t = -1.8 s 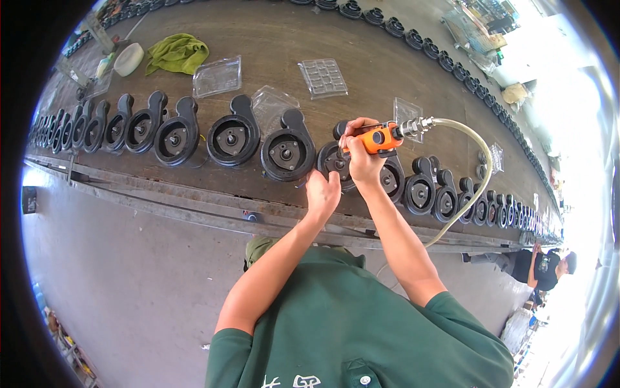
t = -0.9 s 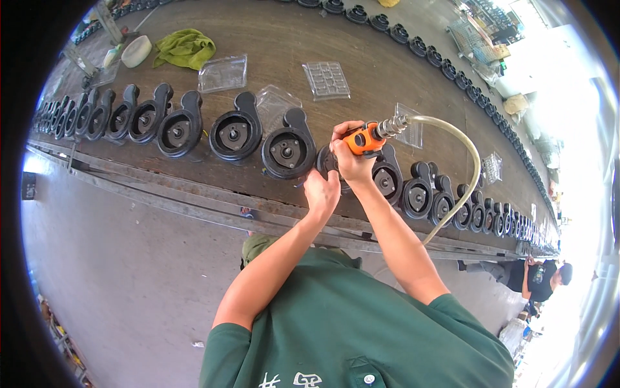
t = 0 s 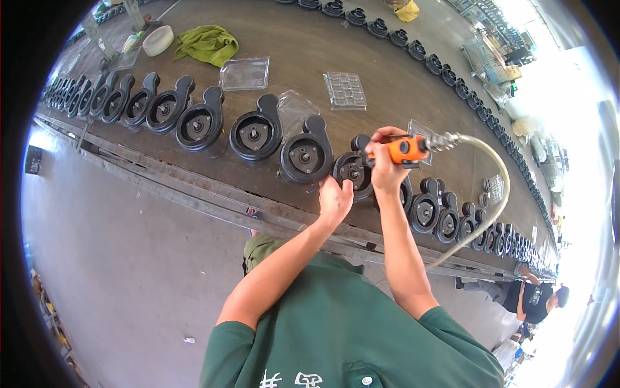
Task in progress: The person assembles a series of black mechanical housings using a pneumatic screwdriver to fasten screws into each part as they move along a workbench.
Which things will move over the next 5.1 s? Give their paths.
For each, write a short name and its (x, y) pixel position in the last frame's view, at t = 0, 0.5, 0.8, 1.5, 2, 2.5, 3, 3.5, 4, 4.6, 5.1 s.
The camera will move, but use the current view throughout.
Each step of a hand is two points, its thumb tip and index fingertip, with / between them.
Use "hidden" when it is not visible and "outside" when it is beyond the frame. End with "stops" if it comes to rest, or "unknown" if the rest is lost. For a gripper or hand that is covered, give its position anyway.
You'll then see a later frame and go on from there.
orange pneumatic screwdriver: (404, 149) (412, 152) (411, 153) (414, 154) (409, 153) (413, 170) (413, 178) (398, 187) (406, 187) (459, 249) (461, 241)
black round mechanical housing: (354, 174) (356, 173) (354, 173) (354, 173) (354, 172) (354, 174) (353, 172) (354, 173) (355, 177) (344, 156) (361, 159)
left hand: (347, 182)/(329, 171) (346, 181)/(334, 173) (346, 181)/(333, 176) (344, 181)/(333, 182) (345, 181)/(333, 178) (345, 182)/(334, 178) (344, 183)/(333, 175) (344, 184)/(332, 177) (345, 188)/(345, 182) (339, 168)/(338, 163) (379, 193)/(394, 188)
right hand: (376, 141)/(383, 132) (389, 144)/(396, 136) (388, 146)/(393, 138) (390, 147)/(396, 139) (384, 146)/(390, 138) (388, 157)/(395, 147) (387, 172)/(392, 161) (369, 180)/(377, 170) (382, 179)/(390, 167) (441, 237)/(452, 229) (447, 230)/(456, 221)

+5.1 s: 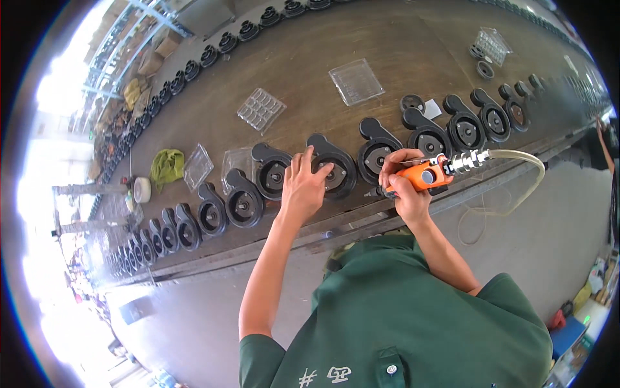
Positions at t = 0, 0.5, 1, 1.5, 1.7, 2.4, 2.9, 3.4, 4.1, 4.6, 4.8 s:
orange pneumatic screwdriver: (423, 175) (411, 184) (369, 144) (356, 128) (354, 126) (350, 125) (350, 123) (335, 131) (351, 131) (365, 144) (365, 145)
left hand: (319, 182)/(330, 166) (332, 189)/(326, 162) (338, 188)/(328, 168) stops
right hand: (392, 176)/(396, 158) (379, 180)/(385, 165) (340, 154)/(341, 140) (328, 138)/(327, 126) (327, 136)/(326, 125) (326, 139)/(325, 128) (325, 135)/(324, 126) (314, 145)/(311, 137) (325, 145)/(323, 134) (339, 157)/(338, 146) (339, 159)/(337, 148)

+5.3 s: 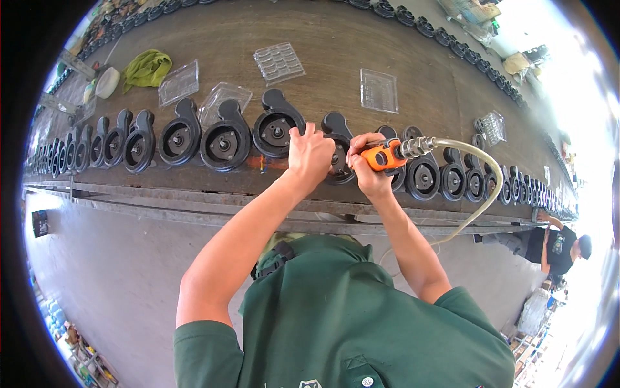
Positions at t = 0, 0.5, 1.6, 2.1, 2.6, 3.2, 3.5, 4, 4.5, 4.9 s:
orange pneumatic screwdriver: (384, 156) (396, 149) (372, 136) (382, 120) (365, 128) (368, 124) (368, 125) (368, 124) (351, 128) (350, 125)
right hand: (351, 156)/(358, 143) (362, 143)/(369, 131) (345, 137)/(345, 126) (351, 122)/(355, 112) (334, 131)/(336, 117) (337, 128)/(338, 114) (336, 128)/(337, 116) (334, 128)/(337, 118) (319, 138)/(323, 125) (320, 133)/(324, 120)

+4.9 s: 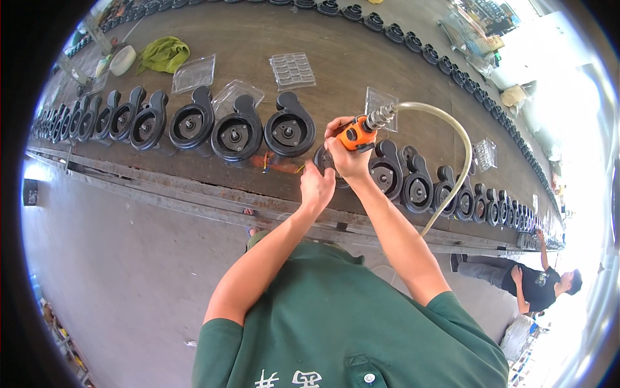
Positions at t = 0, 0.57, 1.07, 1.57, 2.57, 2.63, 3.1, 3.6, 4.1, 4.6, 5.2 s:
orange pneumatic screwdriver: (357, 133) (394, 157) (390, 162) (377, 167) (454, 235) (454, 235) (454, 226) (440, 184) (434, 174) (436, 164) (425, 157)
left hand: (328, 169)/(317, 165) (326, 170)/(316, 164) (327, 169)/(317, 163) (324, 171)/(315, 163) (365, 183)/(371, 168) (361, 184)/(366, 170) (367, 187)/(376, 166) (366, 189)/(372, 167) (363, 185)/(366, 173) stops
right hand: (330, 137)/(334, 125) (365, 154)/(370, 142) (361, 159)/(367, 147) (349, 165)/(355, 153) (441, 218)/(451, 213) (440, 218)/(450, 214) (438, 212)/(448, 204) (419, 173)/(429, 166) (412, 163)/(419, 157) (415, 154)/(421, 149) (404, 151)/(409, 144)

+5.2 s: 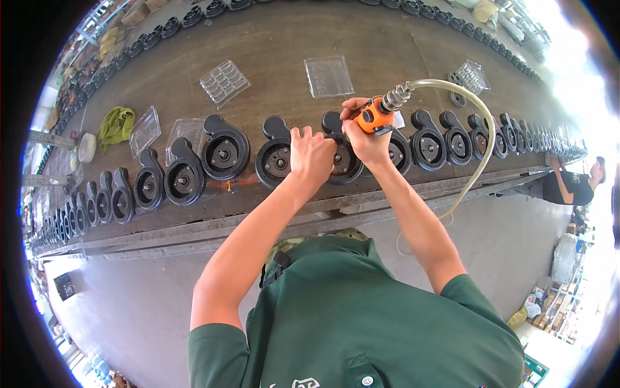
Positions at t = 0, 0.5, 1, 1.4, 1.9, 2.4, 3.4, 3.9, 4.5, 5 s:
orange pneumatic screwdriver: (374, 115) (396, 144) (394, 145) (397, 147) (376, 169) (385, 167) (398, 128) (390, 123) (377, 114) (370, 121)
left hand: (329, 167)/(325, 155) (328, 167)/(325, 154) (328, 165)/(323, 154) (329, 168)/(327, 154) (328, 165)/(329, 152) (331, 168)/(326, 154) (336, 183)/(316, 138) stops
right hand: (346, 120)/(347, 110) (363, 143)/(367, 131) (363, 145)/(366, 135) (366, 146)/(369, 135) (348, 165)/(351, 156) (352, 162)/(361, 148) (367, 123)/(374, 112) (359, 122)/(363, 111) (350, 118)/(352, 109) (339, 126)/(338, 118)

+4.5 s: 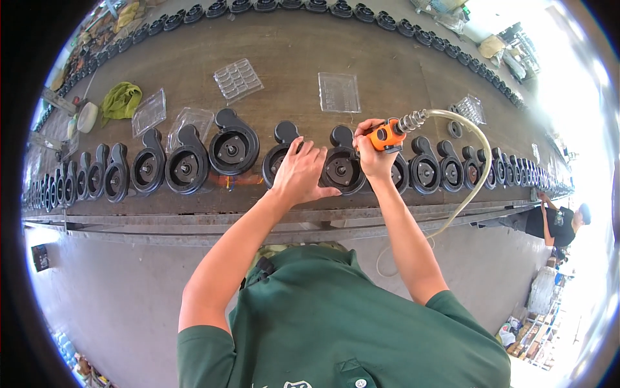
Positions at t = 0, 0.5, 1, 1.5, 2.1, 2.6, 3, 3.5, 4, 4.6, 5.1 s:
orange pneumatic screwdriver: (386, 135) (380, 140) (373, 144) (356, 149) (397, 173) (398, 176) (383, 183) (356, 160) (425, 193) (464, 191) (460, 190)
right hand: (360, 135)/(364, 127) (350, 140)/(351, 133) (341, 145)/(345, 136) (327, 153)/(331, 145) (367, 167)/(374, 155) (369, 170)/(376, 159) (355, 177)/(361, 170) (340, 162)/(350, 158) (414, 192)/(421, 186) (446, 184)/(451, 179) (443, 183)/(448, 177)

